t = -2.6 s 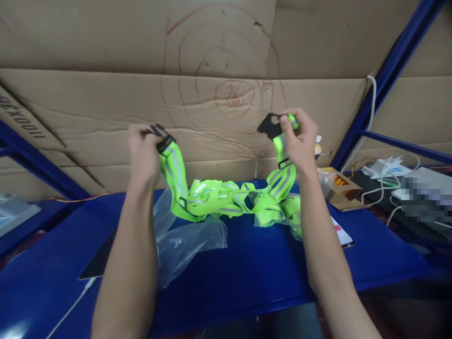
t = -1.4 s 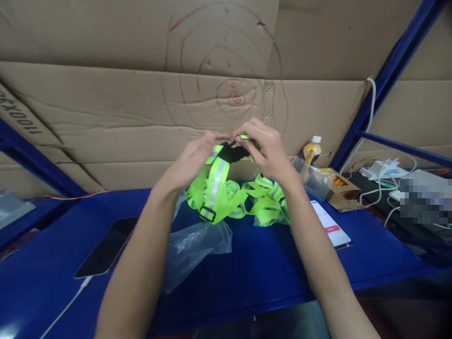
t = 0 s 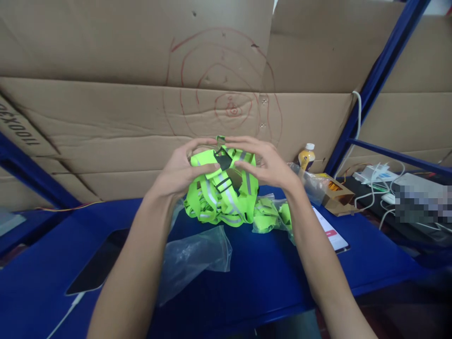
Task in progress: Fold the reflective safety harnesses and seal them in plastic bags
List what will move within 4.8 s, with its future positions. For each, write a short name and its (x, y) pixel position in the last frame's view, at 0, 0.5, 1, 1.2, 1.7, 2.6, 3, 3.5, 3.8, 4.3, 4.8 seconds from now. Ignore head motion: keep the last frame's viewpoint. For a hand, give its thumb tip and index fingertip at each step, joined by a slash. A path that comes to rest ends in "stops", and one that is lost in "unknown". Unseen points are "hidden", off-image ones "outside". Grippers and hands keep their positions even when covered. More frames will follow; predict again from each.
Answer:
neon green reflective harness: (226, 181) (234, 182) (226, 179) (222, 178) (234, 176) (236, 169) (230, 176) (226, 170) (219, 169) (231, 180) (234, 173)
left hand: (226, 169)/(220, 145) (235, 176)/(235, 152) (215, 152)/(221, 161) (220, 164)/(218, 154) (226, 155)/(229, 157) (240, 169)/(232, 150) (235, 173)/(232, 157) (208, 136)/(220, 148) (219, 160)/(213, 145) (242, 178)/(238, 149) unknown
right hand: (232, 165)/(222, 148) (248, 173)/(235, 152) (242, 158)/(223, 155) (241, 165)/(214, 150) (245, 166)/(232, 166) (238, 154)/(236, 141) (235, 176)/(238, 168) (243, 159)/(228, 152) (241, 166)/(225, 151) (242, 186)/(239, 172) (237, 179)/(241, 172)

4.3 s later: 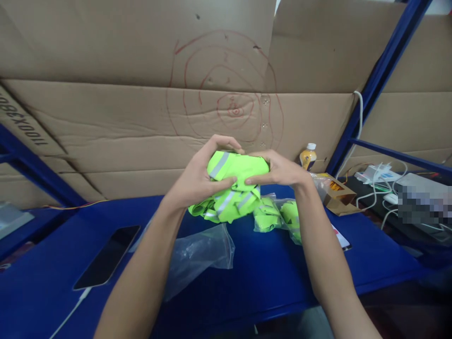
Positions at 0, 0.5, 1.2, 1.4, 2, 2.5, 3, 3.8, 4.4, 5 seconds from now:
neon green reflective harness: (233, 179) (236, 173) (234, 166) (236, 167) (241, 166) (233, 164) (228, 154) (233, 159) (216, 159) (230, 156)
right hand: (244, 186)/(241, 171) (239, 179)/(243, 172) (237, 166)/(241, 159) (235, 173)/(239, 163) (236, 166)/(238, 152) (235, 160)/(231, 141) (243, 140)/(246, 125) (231, 161)/(237, 152) (214, 176)/(209, 146) (246, 125)/(236, 144)

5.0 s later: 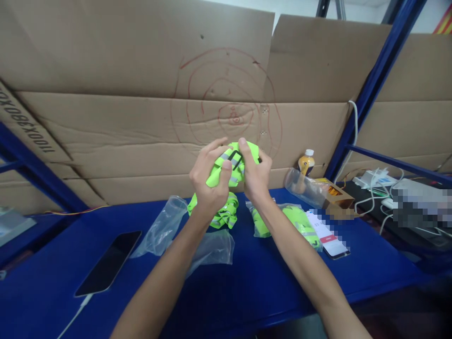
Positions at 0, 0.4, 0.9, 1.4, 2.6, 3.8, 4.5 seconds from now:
neon green reflective harness: (232, 164) (227, 160) (228, 164) (229, 166) (239, 172) (247, 224) (239, 228)
clear plastic zip bag: (210, 250) (210, 250) (210, 250) (210, 250) (210, 250) (215, 230) (215, 243)
left hand: (229, 160)/(235, 150) (222, 149)/(217, 147) (227, 153)/(225, 150) unknown
right hand: (247, 136)/(237, 152) (231, 152)/(239, 138) (250, 135)/(239, 153) (244, 141)/(238, 160) (230, 171)/(236, 156) (243, 232)/(241, 208) (229, 240)/(233, 215)

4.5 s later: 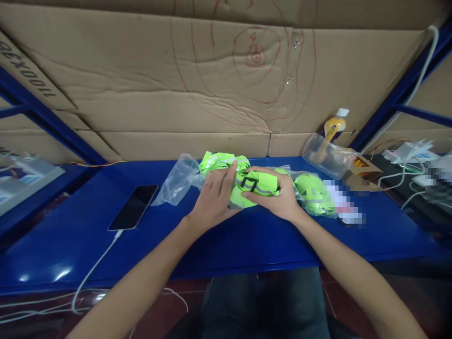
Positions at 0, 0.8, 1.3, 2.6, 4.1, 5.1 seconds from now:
neon green reflective harness: (254, 186) (252, 184) (245, 191) (209, 196) (234, 200) (233, 203)
clear plastic zip bag: (232, 193) (229, 189) (226, 192) (209, 196) (234, 195) (233, 198)
left hand: (250, 206)/(237, 164) (240, 200)/(234, 166) (245, 207)/(236, 168) (246, 200)/(254, 171) (227, 175)/(231, 174) (219, 173)/(228, 177)
right hand: (243, 197)/(247, 173) (240, 188)/(251, 170) (237, 195)/(238, 178) (238, 203)/(230, 205) (255, 174)/(254, 177) (248, 177)/(250, 182)

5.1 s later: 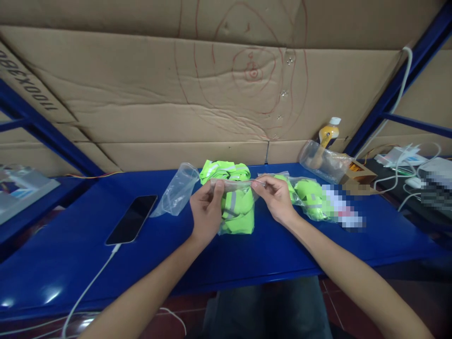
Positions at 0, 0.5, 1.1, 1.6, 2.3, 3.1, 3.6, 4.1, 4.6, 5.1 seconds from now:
neon green reflective harness: (237, 211) (240, 215) (236, 222) (243, 209) (258, 210) stops
clear plastic zip bag: (237, 206) (240, 211) (237, 218) (242, 206) (258, 208) stops
clear plastic zip bag: (323, 162) (323, 162) (323, 162) (323, 162) (322, 152) (219, 179) (213, 195) (216, 202) (209, 195) (219, 202)
neon green reflective harness: (227, 170) (227, 170) (227, 170) (227, 170) (227, 170) (227, 170) (227, 170) (227, 170) (227, 170) (236, 162)
left hand: (222, 181)/(231, 185) (228, 185)/(237, 187) (228, 189)/(233, 193) (241, 207)/(234, 187) (247, 196)/(239, 180) (209, 157)/(231, 158) (222, 191)/(233, 191) (229, 213)/(245, 164) (219, 201)/(219, 160) (229, 213)/(230, 170)
right hand: (251, 184)/(253, 189) (247, 190)/(252, 195) (236, 196)/(244, 199) (245, 179)/(250, 182) (326, 151)/(330, 153) (231, 151)/(238, 151) (230, 192)/(238, 196) (232, 231)/(236, 212) (238, 169)/(243, 163) (240, 156)/(245, 153)

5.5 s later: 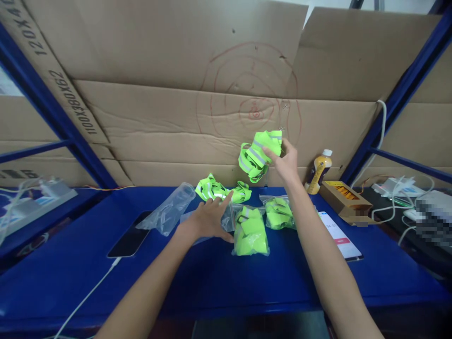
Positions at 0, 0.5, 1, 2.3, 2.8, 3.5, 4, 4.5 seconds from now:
clear plastic zip bag: (210, 223) (220, 221) stops
neon green reflective harness: (259, 153) (280, 152) (287, 160) (291, 179) (291, 182) (288, 183) (291, 182) (287, 175)
left hand: (232, 240)/(232, 192) (258, 172)/(251, 159) (244, 158)/(237, 149) (250, 160)/(258, 153) (263, 174)/(264, 139) (260, 156)/(259, 153) (258, 155)/(253, 154) (249, 135)/(256, 138)
right hand: (263, 147)/(269, 143) (270, 146)/(271, 134) (285, 143)/(294, 134) (270, 166)/(271, 143) (266, 158)/(273, 152) (272, 164)/(277, 136) (278, 154)/(274, 152) (275, 148)/(265, 148)

